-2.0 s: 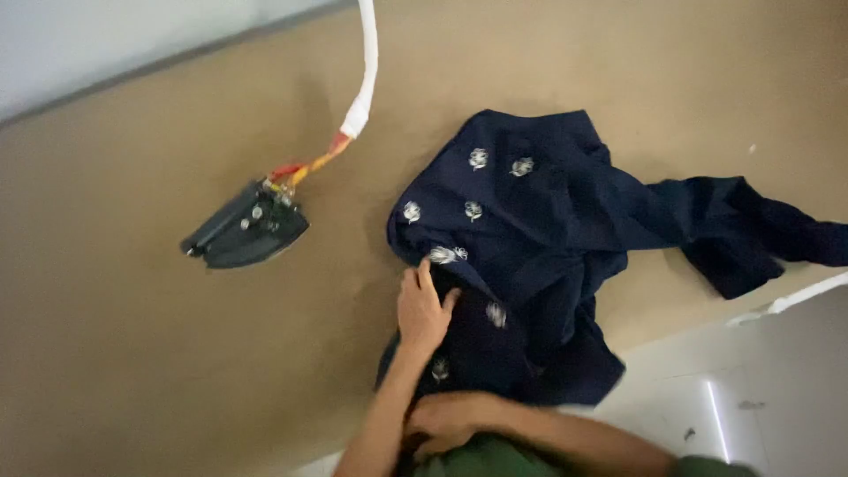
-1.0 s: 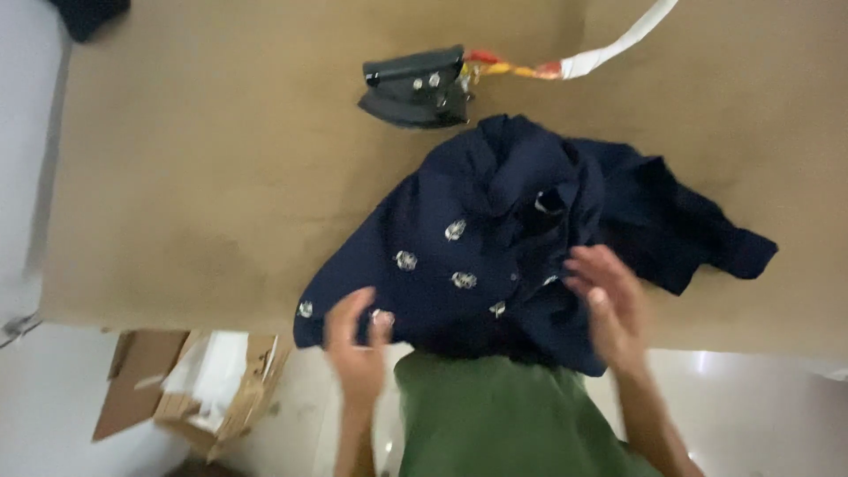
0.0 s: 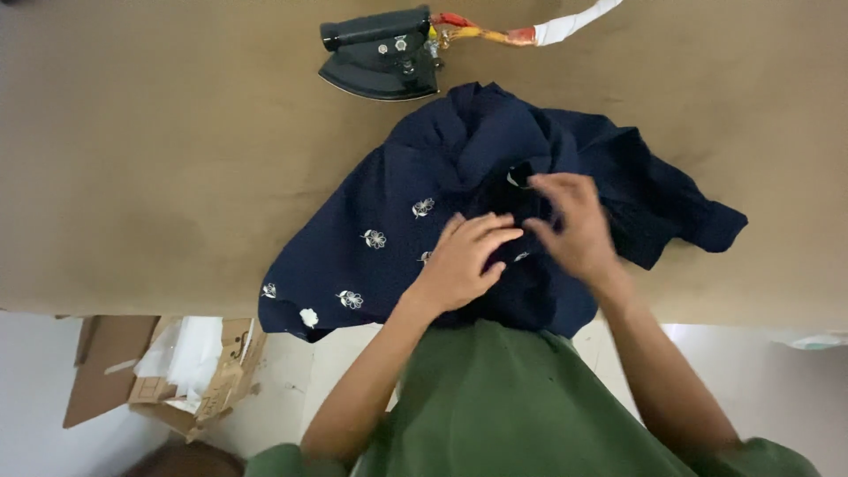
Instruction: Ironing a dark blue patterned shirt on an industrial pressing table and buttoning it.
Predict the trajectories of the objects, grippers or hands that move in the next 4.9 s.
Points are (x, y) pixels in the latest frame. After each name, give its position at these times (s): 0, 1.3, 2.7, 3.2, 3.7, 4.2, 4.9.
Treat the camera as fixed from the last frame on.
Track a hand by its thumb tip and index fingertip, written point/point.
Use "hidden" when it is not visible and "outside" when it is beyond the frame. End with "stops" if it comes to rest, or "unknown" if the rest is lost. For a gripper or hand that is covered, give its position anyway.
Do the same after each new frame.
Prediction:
navy shirt with white flowers: (477, 205) (481, 211) outside (305, 257) (290, 231) (303, 224) (336, 207)
left hand: (493, 264)/(505, 228) (470, 240)/(452, 244) outside (186, 199)/(162, 208) (130, 170)/(131, 198) (147, 142)/(148, 172) (318, 167)/(291, 140)
right hand: (530, 222)/(536, 181) (490, 258)/(493, 249) (582, 373)/(558, 357) (593, 195)/(607, 227) (604, 173)/(608, 156) (590, 159)/(588, 146) (616, 144)/(618, 152)

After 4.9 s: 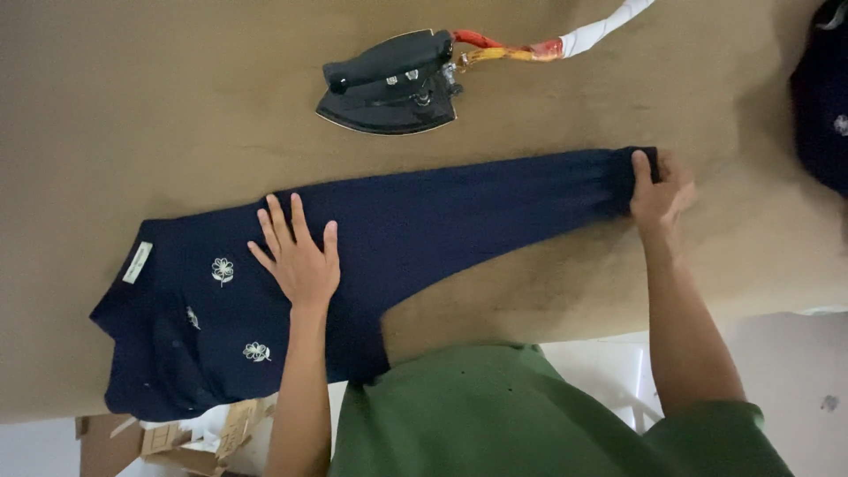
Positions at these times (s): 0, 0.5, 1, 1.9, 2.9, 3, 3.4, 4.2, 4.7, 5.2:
navy shirt with white flowers: (351, 258) (334, 273) (325, 274) (325, 274) (325, 274) (325, 274) (325, 274) (325, 274) (325, 274) (337, 264)
black steam iron: (394, 86) (394, 86) (394, 86) (394, 86) (628, 189) (632, 183) (626, 181) (638, 174) (659, 127) (682, 103)
left hand: (330, 224)/(293, 198) (511, 215)/(499, 175) (591, 204)/(590, 157) (606, 215)/(600, 162) (583, 204)/(571, 149) (581, 206)/(567, 153) (526, 259)/(519, 217) (472, 260)/(456, 226) (474, 254)/(462, 228) (618, 213)/(612, 194)
right hand: (641, 153)/(640, 157) (612, 147)/(630, 155) (660, 158)/(674, 174) (505, 65)/(554, 79) (618, 140)/(651, 149) (620, 130)/(663, 158) (612, 134)/(661, 150) (622, 125)/(664, 143) (630, 85)/(683, 93) (623, 208)/(625, 205)

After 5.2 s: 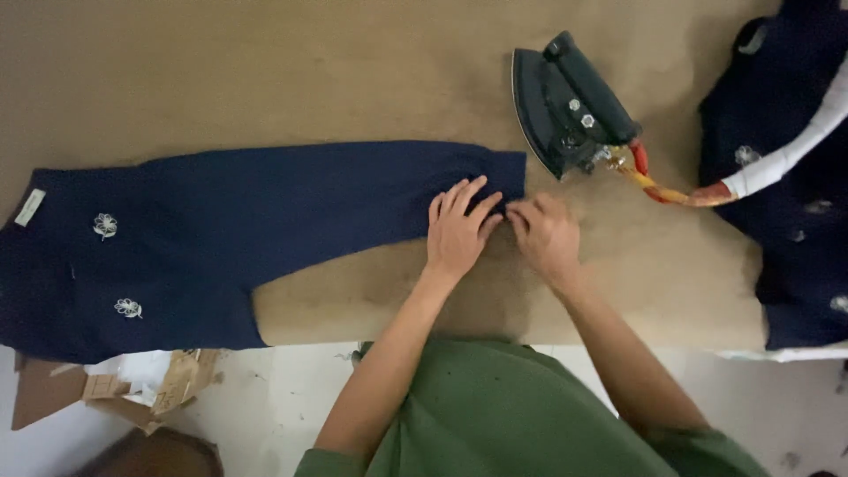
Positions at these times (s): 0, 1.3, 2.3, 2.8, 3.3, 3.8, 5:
navy shirt with white flowers: (219, 232) (208, 237) (208, 237) (208, 237) (208, 237) (213, 252) (153, 260)
black steam iron: (567, 109) (539, 190) (460, 218) (436, 230) (385, 208) (329, 217) (220, 173)
left hand: (501, 215)/(499, 196) (415, 183)/(396, 150) (314, 279)/(311, 245) (242, 306)/(249, 261) (232, 220)/(210, 191) (70, 192)/(54, 198) outside
right hand: (511, 211)/(515, 209) (534, 134)/(563, 166) (397, 249)/(431, 204) (365, 270)/(393, 236) (273, 211)/(318, 185) (187, 236)/(241, 203) (17, 197)/(70, 162)

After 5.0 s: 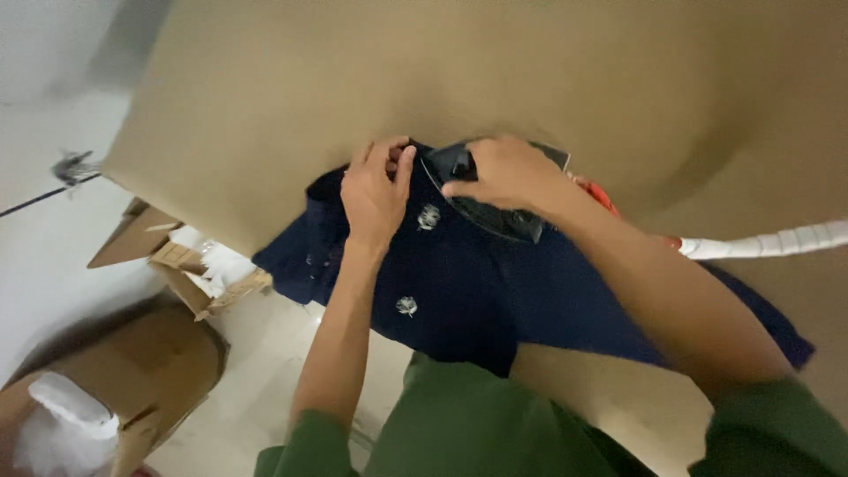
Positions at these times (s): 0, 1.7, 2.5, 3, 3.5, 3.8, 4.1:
navy shirt with white flowers: (477, 285) (471, 253) (660, 369) (635, 462) outside (622, 399) (618, 370)
black steam iron: (497, 189) (738, 372) (743, 231) stops
left hand: (411, 148)/(403, 142) (311, 238)/(289, 224) (769, 437)/(764, 394) (490, 395)/(504, 381) (393, 354)/(423, 332) (381, 278)/(371, 250) (531, 261)/(533, 221)
right hand: (439, 188)/(470, 162) (794, 373)/(846, 422) (780, 339)/(758, 333) outside outside (721, 346)/(715, 341) (711, 322)/(706, 321)

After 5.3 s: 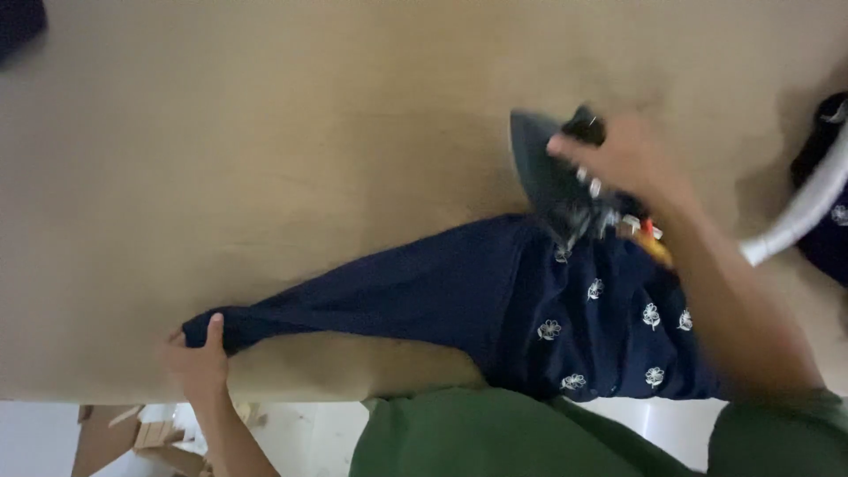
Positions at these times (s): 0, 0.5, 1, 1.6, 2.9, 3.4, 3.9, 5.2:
navy shirt with white flowers: (556, 311) (568, 286) (544, 288) (555, 284) (560, 263) stops
black steam iron: (567, 172) (619, 142) (602, 131) (616, 124) (242, 229) (318, 239) (380, 280) (545, 113)
left hand: (213, 315)/(180, 333) (206, 258)/(206, 274) (215, 217)/(200, 227) (244, 231)/(239, 224) (136, 248)/(121, 220) (232, 221)/(242, 201) (260, 225)/(258, 199) (322, 202)/(321, 189)
right hand: (551, 143)/(592, 162) (596, 99)/(628, 88) (524, 246)/(543, 206) (612, 60)/(621, 55) (173, 241)/(207, 222) (244, 227)/(288, 221) (313, 285)/(354, 276) (493, 78)/(533, 61)

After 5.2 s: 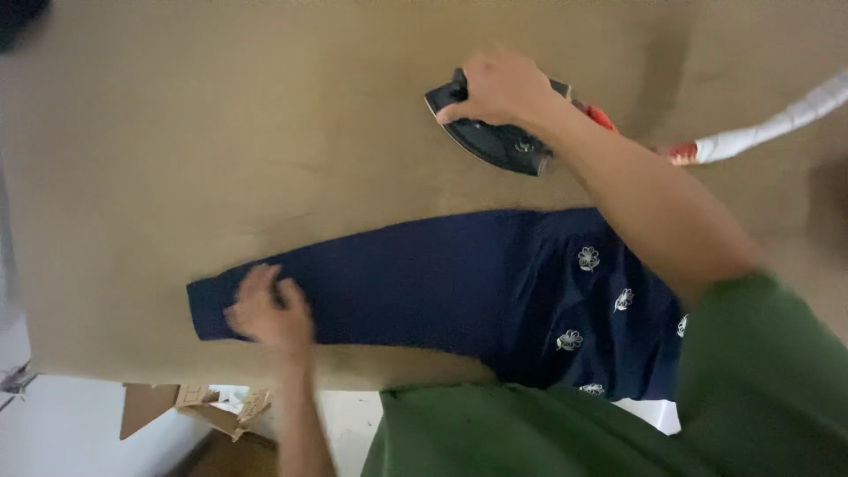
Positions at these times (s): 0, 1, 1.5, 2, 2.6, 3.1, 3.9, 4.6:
navy shirt with white flowers: (543, 298) (391, 209) (404, 72) (408, 109) (409, 101) (420, 105) (408, 73) (403, 50)
black steam iron: (501, 122) outside stops
left hand: (282, 280)/(278, 267) (123, 152)/(137, 150) outside (123, 82)/(116, 86) (187, 146)/(174, 154) (194, 157)/(184, 147) outside outside
right hand: (436, 119)/(477, 88) (712, 200)/(722, 190) outside (598, 212)/(594, 192) (558, 194)/(569, 205) (613, 196)/(632, 184) outside outside

